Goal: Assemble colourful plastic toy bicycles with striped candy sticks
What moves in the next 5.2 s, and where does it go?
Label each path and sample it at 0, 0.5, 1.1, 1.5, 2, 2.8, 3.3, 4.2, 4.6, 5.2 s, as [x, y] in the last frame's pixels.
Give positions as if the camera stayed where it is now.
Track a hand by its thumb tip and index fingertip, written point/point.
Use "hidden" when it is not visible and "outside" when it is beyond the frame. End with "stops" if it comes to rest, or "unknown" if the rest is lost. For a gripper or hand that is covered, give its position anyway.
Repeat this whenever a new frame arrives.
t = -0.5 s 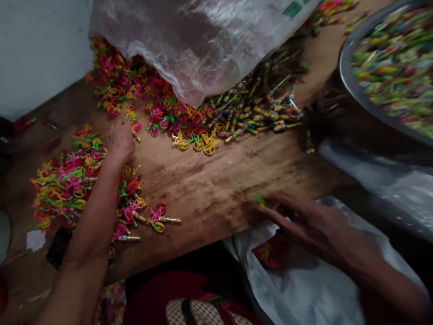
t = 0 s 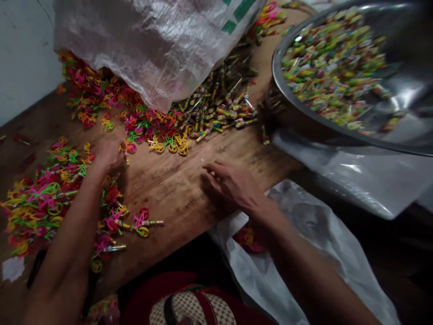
orange, pink and yellow toy bicycle with candy stick: [127, 150] [140, 168] [134, 156] [141, 166] [107, 184] hidden hidden hidden hidden hidden
striped candy stick: hidden hidden hidden hidden [197, 167] [175, 172] [185, 169] [173, 182] [171, 188] [169, 196]
red and green toy bicycle: hidden hidden hidden hidden hidden [135, 127] [135, 146] [159, 170] [159, 176] [151, 179]
pink toy bicycle: hidden hidden hidden hidden hidden [127, 122] [127, 140] [160, 159] [160, 168] [159, 170]
left hand: [123, 155]/[125, 151] [136, 161]/[130, 161] [141, 160]/[132, 154] [144, 164]/[143, 162] [107, 183]/[104, 179] [134, 128]/[128, 126] [122, 143]/[118, 140] [150, 150]/[158, 156] [165, 170]/[163, 169] [159, 173]/[159, 169]
right hand: [206, 172]/[203, 172] [204, 132]/[203, 128] [210, 129]/[206, 128] [200, 138]/[198, 142] [191, 166]/[196, 167] [181, 172]/[175, 173] [188, 166]/[184, 170] [166, 168]/[164, 176] [167, 172]/[169, 173] [163, 178]/[162, 181]

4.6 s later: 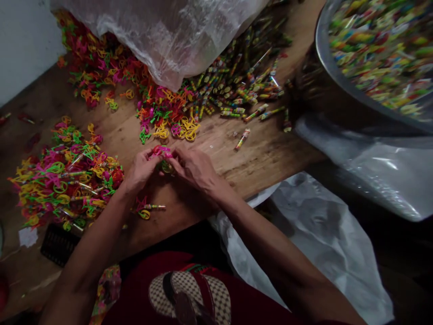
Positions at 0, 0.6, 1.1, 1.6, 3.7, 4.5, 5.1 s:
striped candy stick: [175, 173] [171, 180] [175, 182] [174, 181] hidden hidden hidden
red and green toy bicycle: [162, 160] [155, 163] [154, 164] [156, 170] [147, 189] [163, 189] [169, 188]
pink toy bicycle: [164, 152] [163, 154] [168, 156] [170, 161] [148, 179] [167, 178] [171, 178]
left hand: [170, 153]/[167, 153] [163, 157]/[163, 153] [160, 156]/[161, 152] [160, 153]/[165, 158] [144, 181]/[142, 179] [158, 179]/[158, 174] [160, 181]/[161, 166]
right hand: [171, 157]/[173, 158] [167, 162]/[166, 165] [168, 161]/[168, 170] [172, 165]/[168, 155] unknown

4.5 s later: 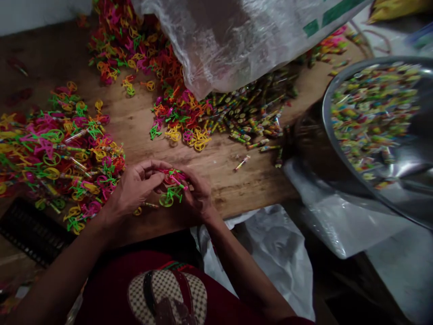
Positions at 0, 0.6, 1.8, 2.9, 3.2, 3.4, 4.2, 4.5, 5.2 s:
striped candy stick: hidden hidden hidden [180, 201] [182, 203] [183, 204] [189, 209] [183, 205] [177, 207]
red and green toy bicycle: [170, 188] [175, 188] [167, 186] [169, 193] [173, 198] [180, 203] [170, 194] [175, 194] [175, 193]
pink toy bicycle: [177, 178] [180, 179] [176, 184] [178, 182] [179, 189] [187, 193] [170, 176] [172, 178] [174, 178]
left hand: [171, 177]/[169, 172] [172, 179]/[171, 164] [171, 190]/[168, 172] [173, 191]/[171, 185] [176, 190]/[173, 184] [180, 191]/[177, 185] [170, 189]/[172, 185] [172, 190]/[175, 187] [175, 189]/[175, 187]
right hand: [180, 181]/[172, 170] [182, 183]/[173, 172] [178, 188]/[170, 178] [179, 184]/[169, 181] [182, 190]/[174, 185] [186, 195]/[179, 188] [190, 198]/[185, 187] [188, 191]/[181, 190] [178, 193]/[176, 190]

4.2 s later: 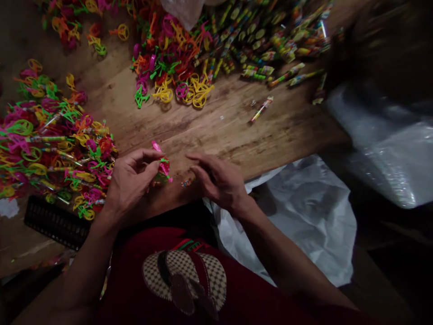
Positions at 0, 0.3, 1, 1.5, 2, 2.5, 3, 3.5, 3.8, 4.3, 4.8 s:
striped candy stick: [186, 182] [178, 180] [174, 183] [171, 184] [180, 186] hidden hidden hidden hidden [187, 179] [186, 176]
red and green toy bicycle: [162, 171] [168, 169] [170, 168] [171, 163] [165, 169] [164, 174] [162, 170] [163, 172] [163, 164] [171, 159] [174, 155]
pink toy bicycle: [158, 150] [162, 151] [166, 151] [167, 148] [166, 152] [177, 148] [174, 147] [176, 144] [173, 145] [187, 146] [187, 144]
left hand: [161, 164]/[163, 159] [165, 165]/[168, 161] [168, 163]/[170, 161] [169, 163]/[167, 161] [160, 160]/[156, 159] [164, 160]/[162, 163] [162, 158]/[159, 158] [168, 159]/[158, 158] [164, 161]/[159, 153] [172, 168]/[160, 158] [173, 166]/[163, 156]
right hand: [186, 170]/[178, 158] [181, 162]/[174, 163] [173, 167]/[172, 164] [173, 163]/[175, 166] [177, 165]/[166, 148] [172, 165]/[161, 149] [172, 158]/[158, 145] [171, 155]/[160, 143] [187, 152]/[178, 134] [176, 163]/[171, 164] [178, 155]/[177, 160]

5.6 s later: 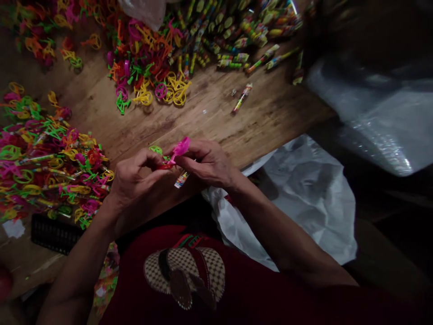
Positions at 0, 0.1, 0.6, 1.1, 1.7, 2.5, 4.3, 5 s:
striped candy stick: [181, 180] [185, 180] [193, 171] [188, 170] [185, 176] [193, 181] [197, 126] [197, 126]
red and green toy bicycle: [162, 160] [167, 160] [172, 163] [174, 161] [175, 162] [179, 171] [156, 144] [156, 141]
pink toy bicycle: [181, 149] [184, 144] [184, 143] [185, 142] [193, 146] [195, 153] [178, 147] [176, 151]
left hand: [173, 174]/[163, 168] [175, 173]/[164, 163] [172, 162]/[163, 156] [171, 159]/[167, 153] [177, 163]/[169, 160] [179, 169]/[175, 167] [166, 158]/[151, 139] [164, 159]/[166, 155]
right hand: [170, 162]/[172, 167] [169, 161]/[172, 161] [172, 155]/[179, 164] [172, 152]/[179, 161] [177, 155]/[180, 164] [183, 164]/[182, 168] [172, 148]/[173, 158] [167, 155]/[170, 154]

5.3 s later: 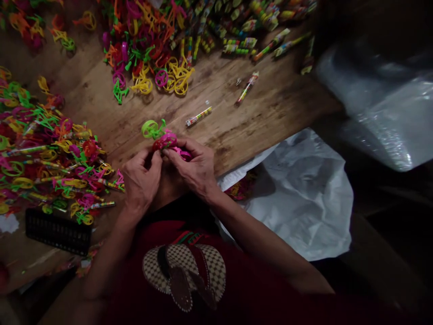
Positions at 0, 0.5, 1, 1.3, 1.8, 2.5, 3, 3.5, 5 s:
striped candy stick: [199, 116] [199, 116] [199, 116] [199, 116] [199, 116] [199, 116] [199, 116] [194, 115] [160, 155]
red and green toy bicycle: [156, 136] [154, 136] [153, 134] [156, 133] [149, 138] [141, 144] [150, 140] [150, 153] [154, 158]
pink toy bicycle: [175, 145] [175, 143] [175, 141] [177, 141] [176, 139] [174, 129] [167, 118] stops
left hand: [158, 152]/[162, 148] [166, 148]/[168, 150] [166, 149]/[164, 146] [168, 146]/[168, 144] [163, 146]/[163, 150] [153, 145]/[155, 157] [162, 166]/[162, 183] [156, 151]/[150, 154] [159, 156]/[153, 147]
right hand: [164, 151]/[163, 148] [165, 145]/[165, 148] [162, 145]/[169, 146] [164, 142]/[170, 143] [165, 141]/[168, 145] [166, 136]/[177, 113] [163, 144]/[154, 138] [188, 123]/[185, 105] [169, 157]/[158, 155]

